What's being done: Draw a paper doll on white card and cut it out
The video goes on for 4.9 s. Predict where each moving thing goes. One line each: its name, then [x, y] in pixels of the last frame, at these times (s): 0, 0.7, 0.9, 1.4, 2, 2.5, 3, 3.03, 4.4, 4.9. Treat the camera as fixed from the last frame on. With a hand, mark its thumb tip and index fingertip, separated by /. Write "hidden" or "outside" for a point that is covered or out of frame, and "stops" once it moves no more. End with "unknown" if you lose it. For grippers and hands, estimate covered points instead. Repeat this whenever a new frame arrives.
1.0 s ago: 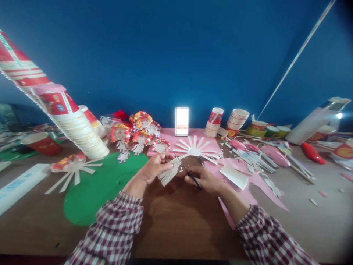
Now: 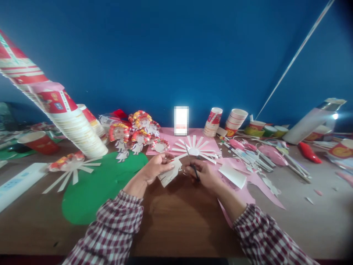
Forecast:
white card with doll drawing: [170, 173] [175, 187] [174, 185] [183, 157] [178, 157] [179, 156] [177, 155] [177, 155] [173, 152] [165, 150]
black-handled scissors: [193, 170] [190, 169] [190, 172] [201, 158] [197, 160] [196, 161] [195, 161] [194, 161] [192, 160] [183, 173]
left hand: [177, 165]/[174, 158] [182, 182]/[186, 168] [183, 177]/[184, 165] [182, 157]/[184, 158] [184, 164]/[183, 159] [185, 164]/[184, 159] [187, 163]/[185, 159] [187, 163]/[184, 159] [181, 158]/[180, 155] [173, 155]/[170, 156]
right hand: [185, 167]/[186, 168] [184, 175]/[184, 170] [184, 179]/[183, 172] [193, 161]/[196, 157] [188, 165]/[191, 158] [187, 165]/[190, 159] [186, 166]/[189, 159] [185, 166]/[188, 159] [184, 166]/[185, 159] [178, 178]/[175, 170]

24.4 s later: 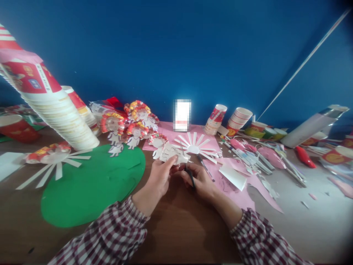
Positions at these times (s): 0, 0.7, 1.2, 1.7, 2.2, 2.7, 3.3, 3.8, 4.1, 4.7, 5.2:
white card with doll drawing: [174, 154] [174, 154] [174, 154] [165, 146] [181, 154] [185, 158] [185, 158] [174, 148] stops
black-handled scissors: [188, 170] [188, 171] [187, 172] [187, 166] [201, 157] [202, 158] [201, 157] [187, 168] stops
left hand: [180, 155]/[175, 155] [181, 156]/[176, 156] [180, 156]/[174, 157] [174, 152]/[169, 152] [186, 161]/[184, 158] [189, 164]/[189, 161] [189, 164]/[187, 161] [179, 153]/[178, 150] [182, 154]/[179, 153] [181, 155]/[178, 154] [182, 155]/[178, 157]
right hand: [179, 174]/[177, 171] [179, 173]/[176, 171] [179, 171]/[177, 170] [181, 165]/[179, 165] [191, 160]/[192, 154] [195, 161]/[194, 158] [192, 160]/[193, 155] [180, 170]/[178, 168] [177, 175]/[180, 174] stops

